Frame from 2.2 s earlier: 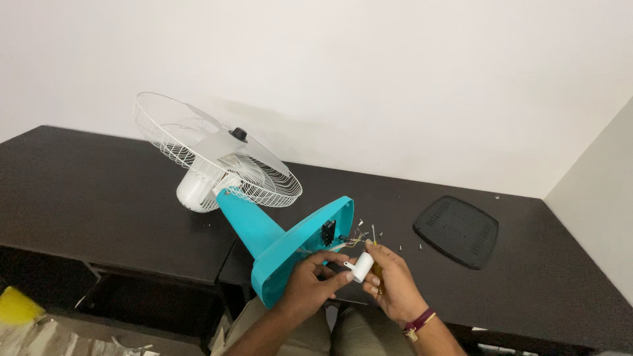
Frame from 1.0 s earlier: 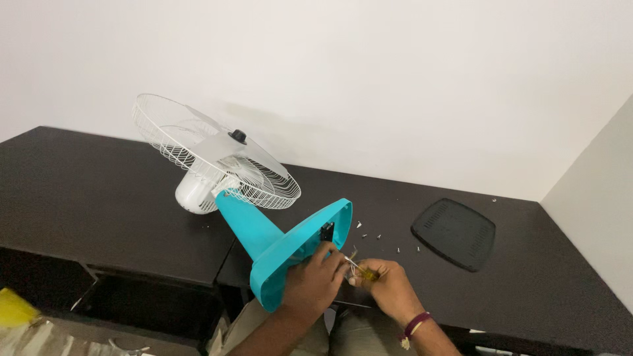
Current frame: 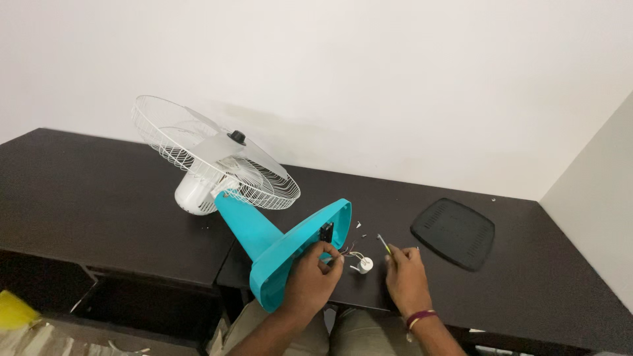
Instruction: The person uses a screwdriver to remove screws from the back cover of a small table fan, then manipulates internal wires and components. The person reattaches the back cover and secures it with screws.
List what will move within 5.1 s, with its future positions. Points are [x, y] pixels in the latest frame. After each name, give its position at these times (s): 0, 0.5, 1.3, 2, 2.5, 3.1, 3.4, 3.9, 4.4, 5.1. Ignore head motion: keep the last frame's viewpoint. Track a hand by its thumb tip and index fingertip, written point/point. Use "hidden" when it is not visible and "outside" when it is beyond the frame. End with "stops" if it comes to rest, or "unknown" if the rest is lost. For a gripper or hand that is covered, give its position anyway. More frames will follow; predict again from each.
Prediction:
yellow-handled screwdriver: [389, 251] [388, 262] [412, 280] stops
white cylindrical capacitor: [365, 265] [362, 275] [364, 272] [361, 265] [361, 275] [358, 275] stops
left hand: [343, 262]/[339, 259] [343, 262]/[339, 259] [345, 262]/[341, 259] [346, 260]/[340, 258] [346, 258]/[342, 260] [343, 259]/[340, 256] [340, 259]/[339, 252] [341, 258]/[339, 252] [342, 257]/[340, 250] [346, 257]/[348, 249]
right hand: [389, 258]/[391, 250] [380, 263]/[382, 251] [364, 259]/[366, 256] [351, 259]/[353, 250] [361, 254]/[364, 246] [359, 259]/[359, 247] [359, 258]/[357, 249] [355, 256]/[358, 255] [357, 257]/[353, 250] [350, 253]/[351, 255]

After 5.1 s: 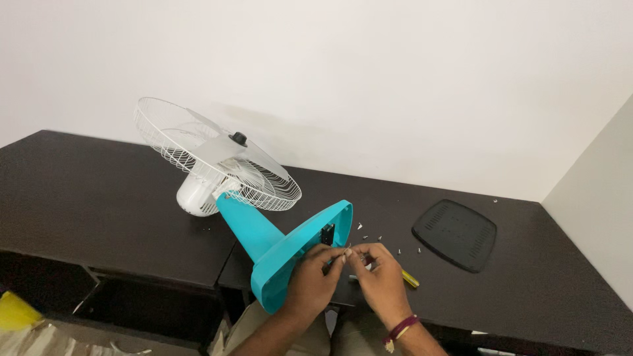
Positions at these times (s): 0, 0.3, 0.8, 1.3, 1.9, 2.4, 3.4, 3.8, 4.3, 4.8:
white cylindrical capacitor: [355, 277] [356, 278] [366, 269] [365, 277] [362, 283] [361, 284] stops
left hand: [345, 258]/[347, 249] [346, 262]/[345, 258] [344, 259]/[343, 258] [346, 262]/[344, 262] [346, 263]/[344, 263] [348, 262]/[347, 257] stops
right hand: [349, 254]/[350, 256] [353, 255]/[351, 258] [347, 258]/[348, 255] [368, 242]/[362, 241] [357, 257]/[362, 241] [356, 258]/[354, 248] [353, 259]/[348, 253] [355, 262]/[358, 260] [368, 248]/[363, 250] [352, 263]/[354, 245]

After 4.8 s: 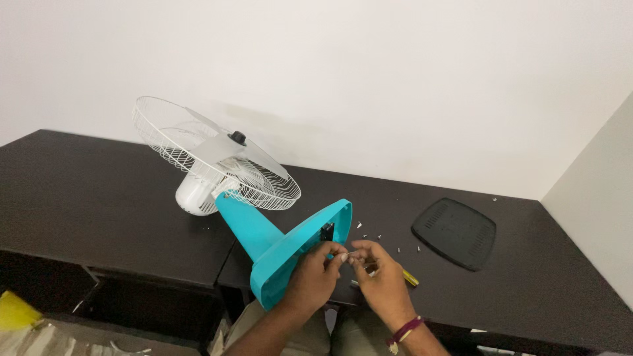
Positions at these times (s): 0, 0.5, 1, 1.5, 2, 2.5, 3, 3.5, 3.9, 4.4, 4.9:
right hand: [352, 261]/[353, 244] [356, 260]/[353, 248] [356, 260]/[350, 254] [359, 259]/[358, 242] [349, 260]/[349, 256] [353, 259]/[350, 256] [358, 260]/[348, 255] [358, 262]/[350, 259] [353, 264]/[350, 263] [355, 255]/[354, 263] [351, 258]/[347, 249]

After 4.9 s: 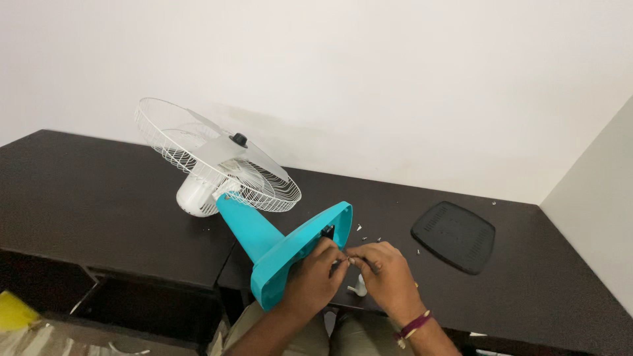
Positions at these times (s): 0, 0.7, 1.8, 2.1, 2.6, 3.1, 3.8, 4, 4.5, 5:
white cylindrical capacitor: [361, 287] [361, 287] [363, 295] [364, 296] [362, 298] [362, 296] [350, 302] stops
right hand: [352, 260]/[348, 251] [357, 262]/[349, 253] [359, 266]/[346, 258] [359, 265]/[349, 260] [360, 266]/[354, 264] [351, 262]/[358, 275] [349, 258]/[356, 261] [352, 257]/[350, 249] [352, 257]/[355, 257] [351, 256]/[357, 262]

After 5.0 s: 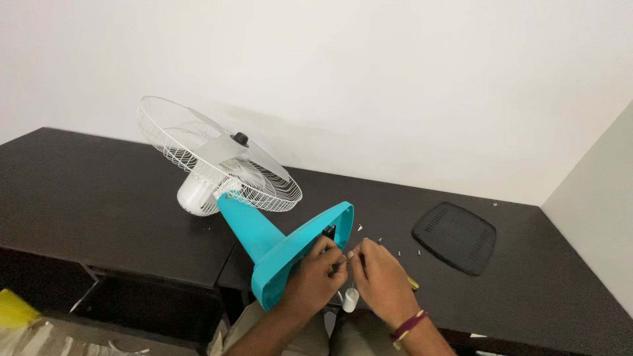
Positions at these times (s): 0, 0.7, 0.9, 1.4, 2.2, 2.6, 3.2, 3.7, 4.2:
left hand: [346, 267]/[340, 266] [348, 268]/[344, 263] [346, 262]/[341, 259] [342, 256]/[337, 251] [353, 263]/[350, 253] [352, 263]/[347, 263] stops
right hand: [352, 255]/[358, 262] [351, 251]/[362, 268] [357, 245]/[360, 267] [352, 261]/[350, 258] [359, 255]/[355, 248] [374, 245]/[370, 243] [362, 260]/[358, 249] [364, 257]/[361, 256] [363, 257]/[368, 256]

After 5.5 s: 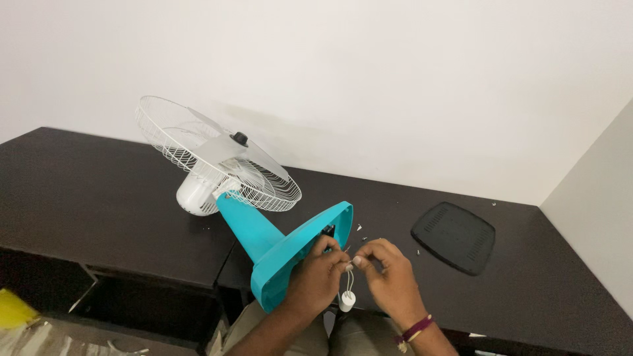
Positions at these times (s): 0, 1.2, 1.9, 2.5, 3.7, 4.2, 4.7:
right hand: [357, 259]/[358, 261] [360, 259]/[353, 246] [359, 258]/[353, 255] [358, 260]/[353, 260] [358, 261]/[363, 265] [358, 260]/[366, 266] [359, 257]/[362, 277]

